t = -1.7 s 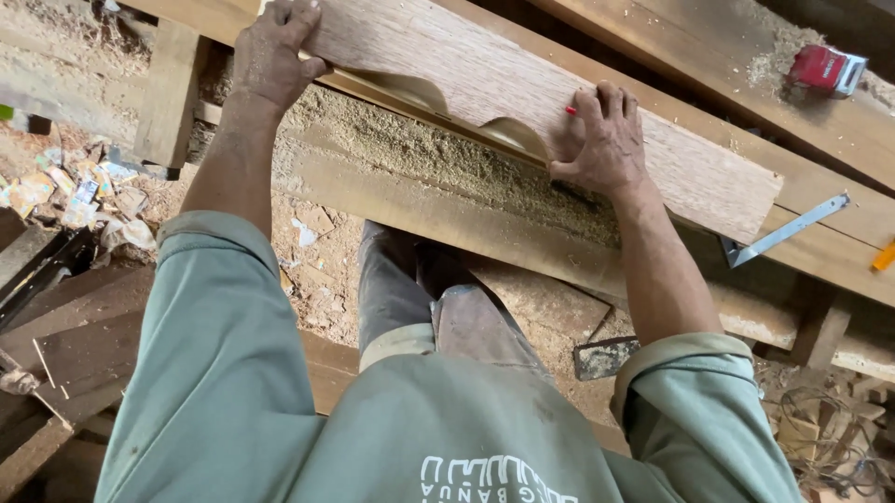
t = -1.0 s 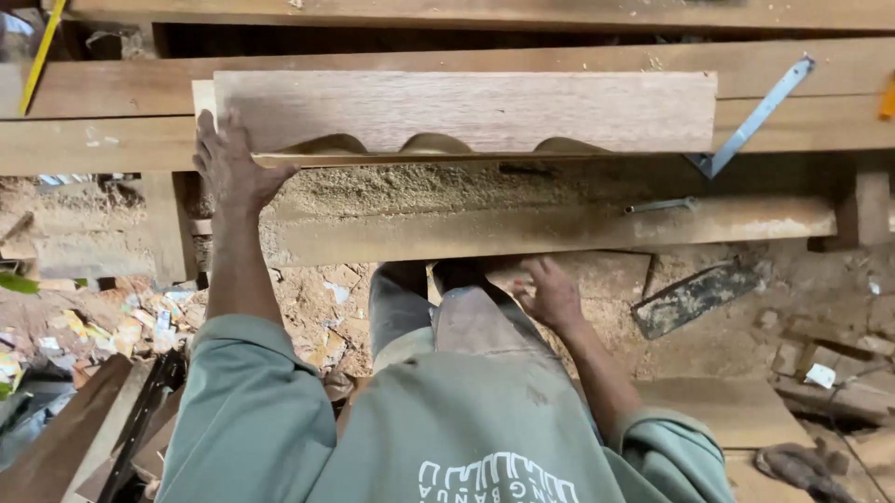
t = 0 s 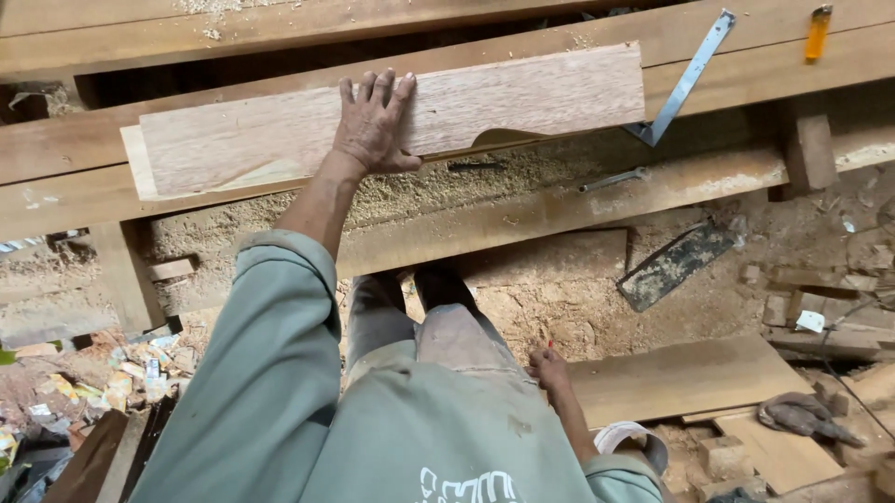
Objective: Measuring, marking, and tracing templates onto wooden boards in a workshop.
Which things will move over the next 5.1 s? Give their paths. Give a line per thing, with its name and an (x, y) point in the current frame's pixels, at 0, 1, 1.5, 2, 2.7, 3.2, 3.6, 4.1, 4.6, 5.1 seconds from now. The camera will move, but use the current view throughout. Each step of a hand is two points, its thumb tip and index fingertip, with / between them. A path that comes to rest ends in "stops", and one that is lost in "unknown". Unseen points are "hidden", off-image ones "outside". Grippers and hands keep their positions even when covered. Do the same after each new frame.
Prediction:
scalloped plywood template: (403, 117) (388, 123) (382, 125) (381, 127) (389, 124) (390, 125) (392, 109) (342, 118) (347, 131) (350, 92)
clear pen with red cap: (548, 344) (569, 260) (592, 117) (592, 122) (593, 117) (592, 118) (584, 94) (436, 114) (430, 122) (434, 62)
left hand: (422, 166)/(411, 77) (423, 173)/(407, 81) (423, 174)/(409, 82) (423, 177)/(409, 85) (428, 173)/(409, 80) (424, 175)/(407, 87) (428, 217)/(407, 182) (420, 339)/(405, 336) (483, 375)/(467, 366) (470, 225)/(448, 213)
right hand: (532, 356)/(534, 357) (562, 257)/(569, 255) (593, 131)/(593, 95) (593, 128)/(595, 101) (590, 132)/(592, 95) (591, 133)/(590, 99) (569, 128)/(584, 87) (445, 176)/(429, 91) (450, 177)/(431, 109) (432, 105)/(429, 59)

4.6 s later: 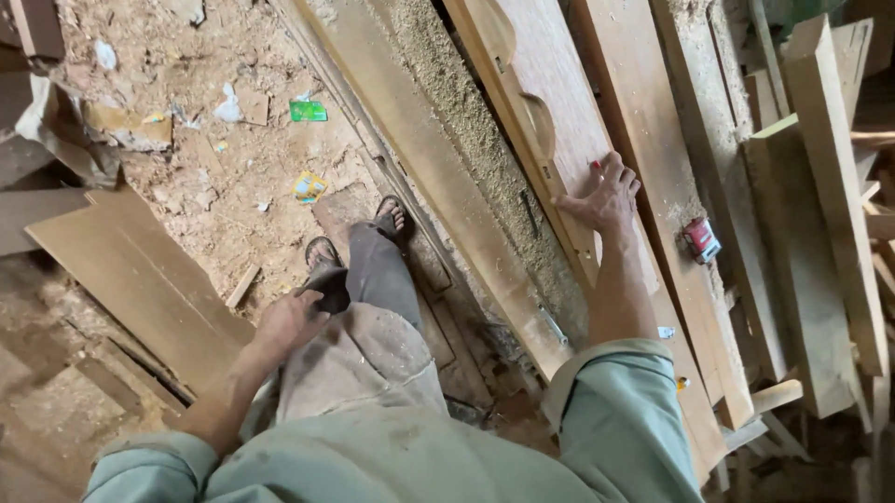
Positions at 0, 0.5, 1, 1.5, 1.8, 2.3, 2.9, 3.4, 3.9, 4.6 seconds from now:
clear pen with red cap: (596, 168) (616, 153) (622, 156) (619, 149) stops
left hand: (325, 320)/(320, 299) (517, 236)/(509, 212) (570, 187)/(551, 166) (574, 185)/(558, 165) (574, 188)/(557, 164) (573, 191)/(555, 166) (568, 173)/(553, 171) (572, 186)/(553, 168) stops
right hand: (552, 201)/(602, 164) (584, 163)/(609, 147) (598, 155)/(610, 154) (589, 151)/(605, 151) (592, 147)/(607, 147) (587, 152)/(605, 152) stops

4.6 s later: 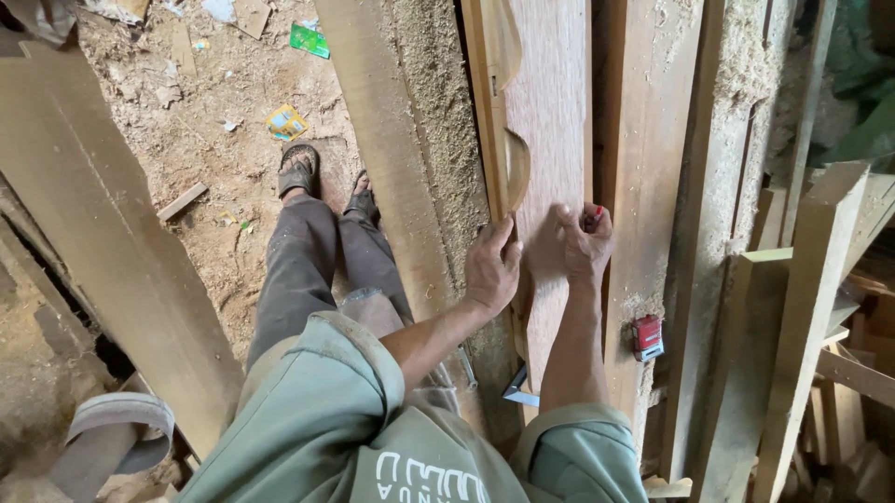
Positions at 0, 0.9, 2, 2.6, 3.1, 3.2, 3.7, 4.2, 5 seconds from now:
scalloped plywood template: (552, 129) (554, 129) (556, 128) (556, 124) (554, 122) (555, 122) (558, 123) (554, 129) (550, 158)
clear pen with red cap: (594, 217) (597, 219) (599, 215) (598, 220) (599, 219) (599, 219) (599, 218) (595, 216) (540, 278)
left hand: (520, 247)/(515, 222) (523, 248)/(515, 219) (520, 280)/(508, 269) (531, 243)/(513, 235) (526, 268)/(514, 235) (529, 272)/(516, 232) (530, 269)/(510, 229) (501, 262)/(498, 234) (279, 240)/(267, 224)
right hand: (562, 204)/(576, 210) (563, 204)/(580, 215) (563, 205)/(578, 211) (564, 208)/(578, 218) (565, 211)/(579, 220) (566, 210)/(578, 218) (564, 207)/(578, 217) (553, 205)/(569, 216) (526, 266)/(544, 274)

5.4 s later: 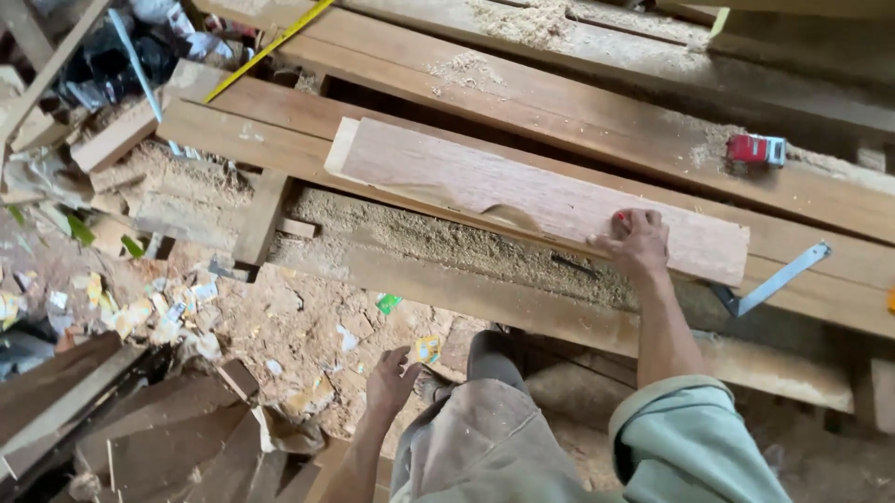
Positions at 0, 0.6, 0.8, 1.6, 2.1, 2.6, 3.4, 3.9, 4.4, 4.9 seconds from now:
scalloped plywood template: (538, 194) (558, 204) (554, 205) (570, 211) (568, 209) (554, 209) (546, 207) (549, 209) stops
clear pen with red cap: (622, 219) (626, 222) (624, 223) (619, 226) (608, 234) (481, 281) (500, 232) (502, 229) stops
left hand: (418, 365)/(409, 350) (457, 225)/(479, 170) (462, 224)/(493, 168) (461, 229)/(495, 167) (496, 178)/(490, 158) (485, 177)/(484, 150) stops
right hand: (595, 236)/(617, 220) (592, 247)/(617, 228) (595, 244)/(616, 223) (588, 243)/(614, 221) (588, 235)/(622, 229) (501, 282)/(488, 266) (504, 220)/(516, 230) (508, 217)/(522, 229) (511, 210)/(524, 222) (507, 210)/(518, 217)

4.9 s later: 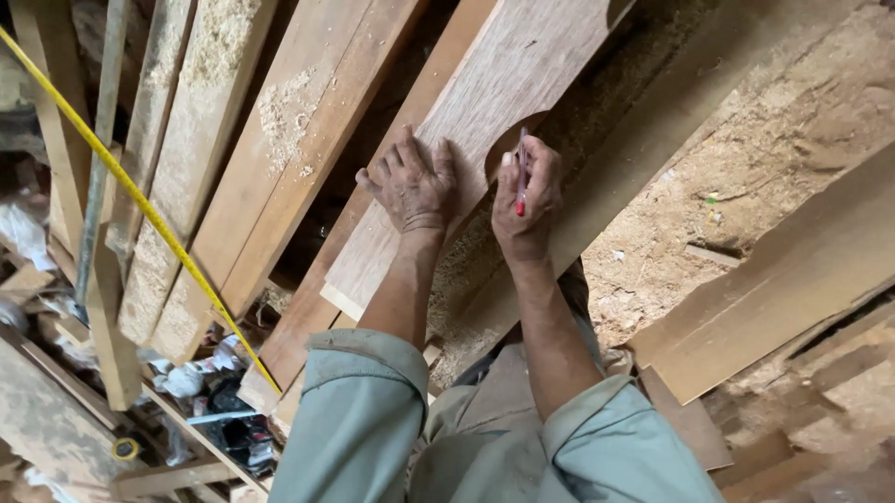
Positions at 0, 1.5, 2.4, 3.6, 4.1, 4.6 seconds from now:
clear pen with red cap: (522, 172) (520, 185) (552, 167) (549, 165) (528, 178) (536, 166)
right hand: (509, 157)/(522, 138) (510, 168)/(510, 158) (540, 148)/(543, 135) (540, 152)/(549, 137) (517, 164)/(529, 149) (525, 153)/(539, 141)

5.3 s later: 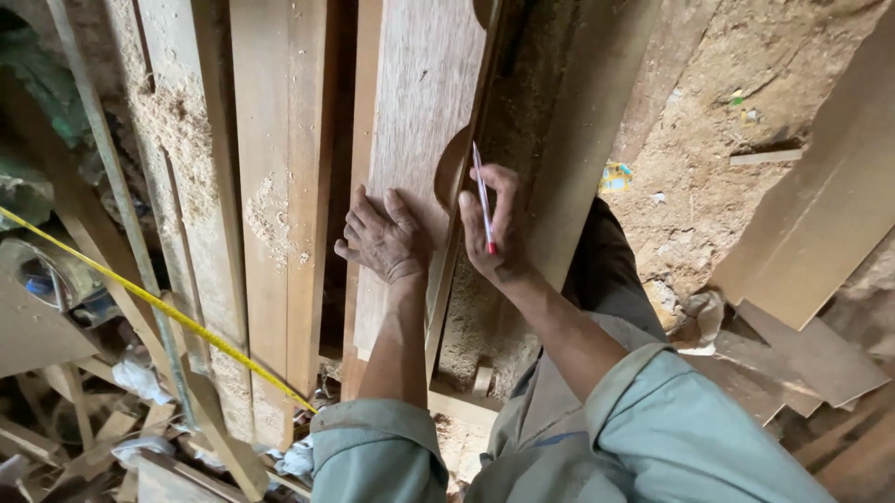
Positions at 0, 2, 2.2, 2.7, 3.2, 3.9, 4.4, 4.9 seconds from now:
scalloped plywood template: (432, 84) (427, 247) (427, 247) (397, 180) (377, 179) (393, 182) (400, 173) (391, 156)
clear pen with red cap: (484, 198) outside outside (401, 163) (421, 174) (372, 144) (364, 47) (345, 9)
left hand: (395, 193)/(361, 187) (470, 254)/(463, 275) (576, 121)/(557, 130) outside/(415, 19) outside/(432, 13) outside/(442, 5) (477, 13)/(477, 81) outside/(476, 78)
right hand: (466, 197)/(476, 171) outside (359, 24)/outside (430, 166)/(431, 157) (453, 172)/(444, 161) (400, 148)/(410, 131) (384, 47)/(382, 30) (362, 7)/outside

